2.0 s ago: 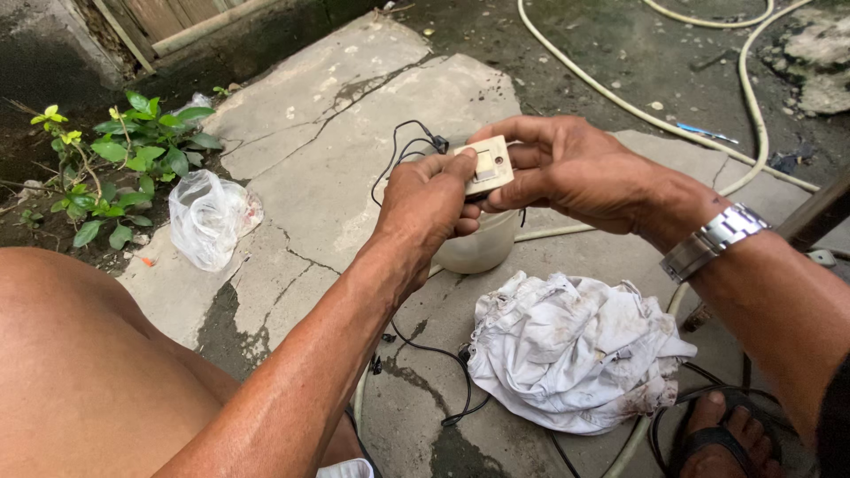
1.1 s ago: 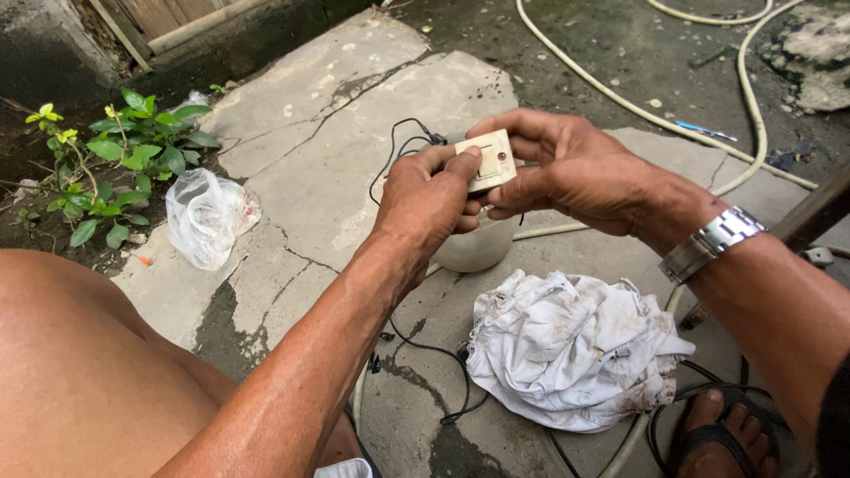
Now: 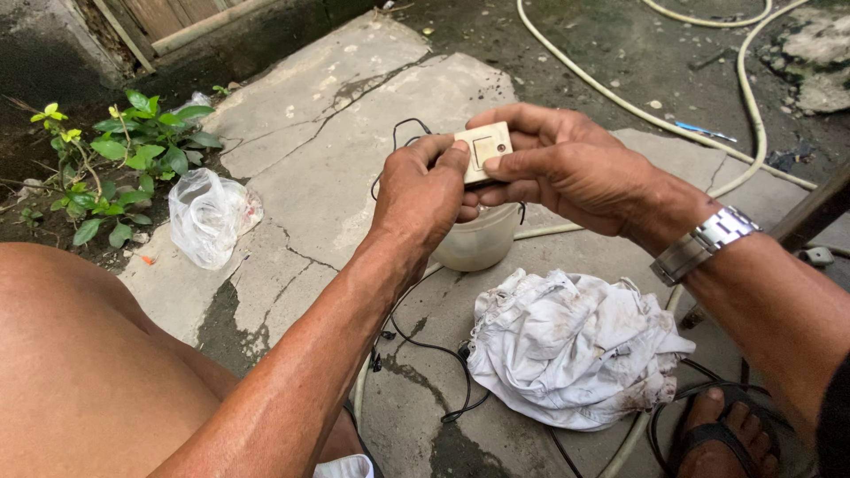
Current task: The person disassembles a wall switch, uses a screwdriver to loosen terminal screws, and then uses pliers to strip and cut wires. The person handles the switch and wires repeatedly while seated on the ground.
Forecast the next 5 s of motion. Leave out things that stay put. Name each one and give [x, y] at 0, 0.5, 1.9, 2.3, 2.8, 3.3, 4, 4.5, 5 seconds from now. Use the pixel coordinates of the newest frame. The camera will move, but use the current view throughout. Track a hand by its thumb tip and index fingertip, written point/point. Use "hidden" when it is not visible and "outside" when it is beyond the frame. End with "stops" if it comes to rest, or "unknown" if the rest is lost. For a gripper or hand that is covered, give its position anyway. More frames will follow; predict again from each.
cream switch cover: [483, 151] [485, 139] [518, 145] [517, 148] [504, 144] [596, 116] outside outside outside
blue switch base with white rocker: hidden [485, 113] [505, 132] [505, 133] [546, 140] [592, 146] outside outside [838, 141]
left hand: [460, 145]/[465, 148] [460, 134]/[465, 106] [488, 154]/[467, 107] [489, 155]/[470, 111] [480, 133]/[489, 139] [574, 91]/[577, 107] outside outside outside/[829, 101]
right hand: [492, 167]/[472, 124] [497, 141]/[473, 118] [509, 172]/[498, 104] [509, 172]/[497, 109] [499, 161]/[498, 154] [601, 87]/[580, 122] outside outside outside

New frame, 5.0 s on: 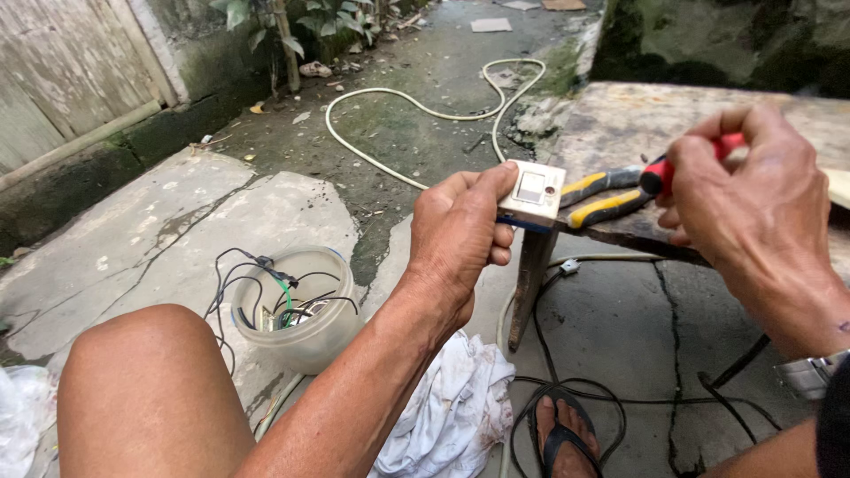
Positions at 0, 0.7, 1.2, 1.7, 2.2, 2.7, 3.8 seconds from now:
cream switch cover: [533, 190] [424, 160] [267, 229] [201, 303] [323, 295] [334, 296] [333, 283]
blue switch base with white rocker: [527, 223] [421, 194] [271, 260] [223, 327] [299, 318] [344, 313] hidden
red-handled screwdriver: [691, 161] [463, 196] [296, 273] [178, 291] [212, 331] [225, 336] [230, 321]
left hand: [510, 166]/[516, 195] [395, 138]/[420, 156] [231, 203]/[257, 237] [204, 280]/[227, 286] [219, 343]/[234, 346] [233, 357]/[194, 353] [221, 350]/[210, 334]
right hand: [695, 141]/[693, 145] [456, 114]/[429, 176] [260, 176]/[256, 250] [152, 264]/[166, 315] [326, 255]/[297, 286] [349, 261]/[314, 300] [341, 270]/[317, 283]

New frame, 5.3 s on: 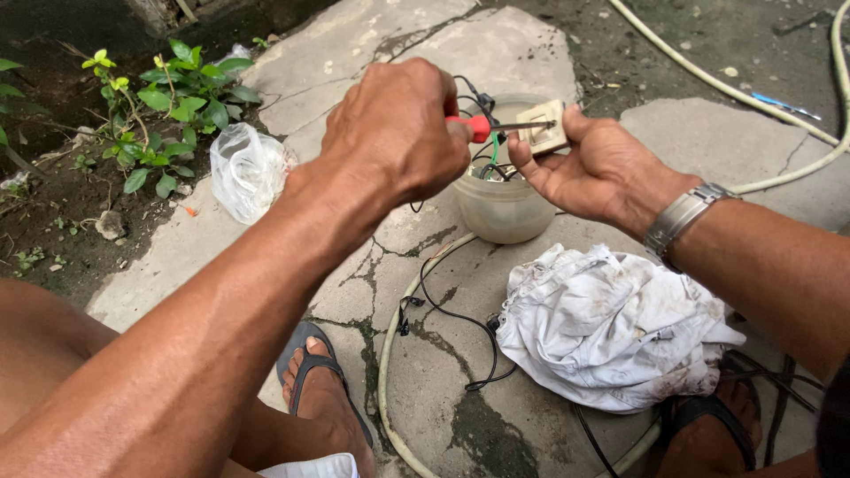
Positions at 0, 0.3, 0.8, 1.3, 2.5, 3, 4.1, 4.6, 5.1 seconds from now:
cream switch cover: [542, 127] [541, 136] [548, 137] [545, 158] [551, 172] [550, 168] [548, 174] [546, 169] [547, 162]
red-handled screwdriver: [471, 127] [472, 127] [490, 148] [479, 153] [480, 164] [479, 163] [481, 174] [487, 168] [455, 166]
left hand: [441, 141]/[443, 137] [431, 126]/[445, 106] [497, 144]/[472, 172] [472, 130]/[453, 163] [494, 197]/[468, 151] [459, 166]/[450, 165] [485, 159]/[465, 192] [499, 168]/[447, 194] [443, 193]/[438, 196]
right hand: [571, 107]/[531, 121] [561, 118]/[533, 130] [565, 116]/[536, 113] [560, 137]/[536, 132] [563, 145]/[543, 144] [568, 143]/[535, 142] [563, 145]/[534, 146] [563, 134]/[529, 147] [570, 132]/[523, 141]

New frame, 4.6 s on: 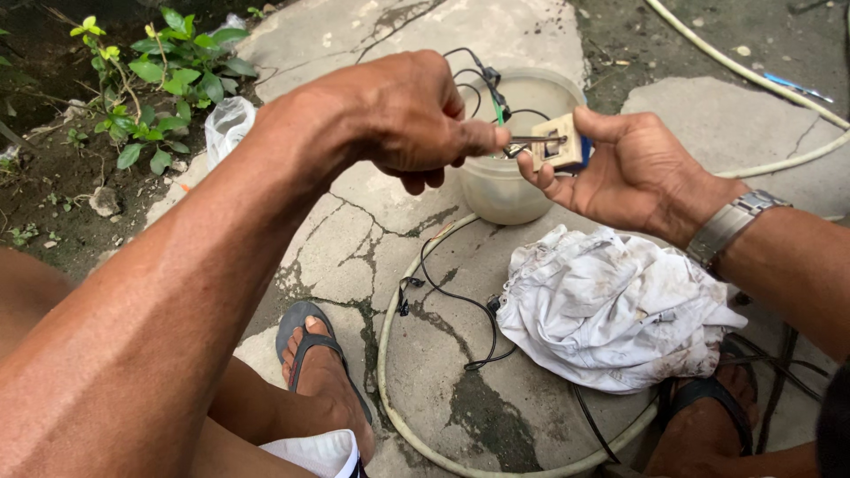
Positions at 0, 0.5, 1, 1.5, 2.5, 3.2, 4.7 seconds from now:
cream switch cover: [556, 142] [558, 135] [567, 147] [556, 144] [525, 123] [512, 117] [497, 94]
blue switch base with white rocker: [582, 151] [574, 155] [576, 155] [579, 155] [545, 128] [511, 146] [532, 158]
red-handled screwdriver: [497, 137] [463, 135] [463, 128] [458, 121] [495, 113] [481, 102] [449, 138]
left hand: [510, 136]/[454, 164] [450, 163]/[444, 167] [445, 157]/[442, 161] [439, 150]/[434, 156] [534, 159]/[476, 128] [497, 136]/[481, 148] [490, 64]/[491, 113]
right hand: [576, 105]/[539, 119] [583, 102]/[533, 113] [600, 79]/[551, 106] [583, 85]/[555, 111] [540, 59]/[512, 85] [539, 95]/[490, 109] [562, 120]/[536, 131]

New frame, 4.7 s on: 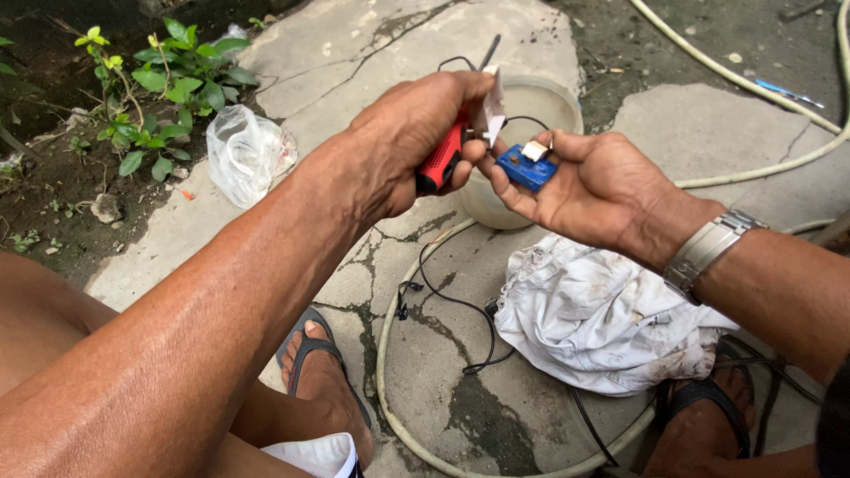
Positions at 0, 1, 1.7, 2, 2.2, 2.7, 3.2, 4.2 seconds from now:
cream switch cover: [491, 106] [500, 109] [485, 99] [491, 108] [494, 113] [481, 128] [489, 119] [506, 179]
blue switch base with white rocker: [526, 167] [546, 178] [545, 144] [543, 158] [547, 169] [558, 154] [571, 136] [551, 132]
red-handled screwdriver: [446, 149] [452, 148] [444, 149] [449, 160] [452, 164] [444, 180] [462, 159] [476, 197]
left hand: [484, 78]/[486, 124] [490, 68]/[494, 117] [482, 76]/[488, 118] [488, 92]/[484, 135] [493, 100]/[488, 140] [480, 112]/[477, 153] [485, 98]/[507, 90] [535, 116]/[526, 162]
right hand: [555, 131]/[530, 141] [553, 163]/[511, 181] [560, 89]/[542, 112] [547, 104]/[531, 122] [536, 110]/[519, 144] [547, 93]/[531, 124] [574, 116]/[550, 131] [566, 63]/[537, 84]

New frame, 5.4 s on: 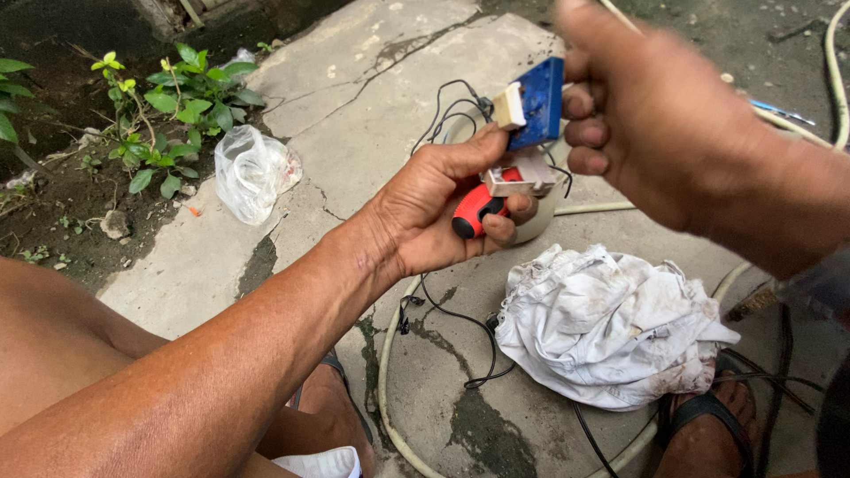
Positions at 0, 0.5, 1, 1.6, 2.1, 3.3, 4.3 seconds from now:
cream switch cover: [521, 174] [501, 169] [493, 159] [492, 166] [489, 164] [490, 160] [496, 161]
blue switch base with white rocker: [534, 105] [529, 107] [543, 115] [544, 124] [546, 125] [552, 126] [554, 121]
red-handled screwdriver: [481, 204] [472, 193] [466, 197] stops
left hand: [499, 127]/[524, 142] [505, 134]/[514, 106] [508, 135]/[517, 123] [507, 145]/[518, 131] [508, 149]/[517, 130] [510, 143]/[522, 123] [513, 143]/[524, 125]
right hand: outside/[555, 69] [520, 143]/[552, 99] [526, 141]/[563, 100] [533, 154]/[562, 114] [538, 157]/[567, 111] [522, 175]/[555, 122] [540, 148]/[561, 139]

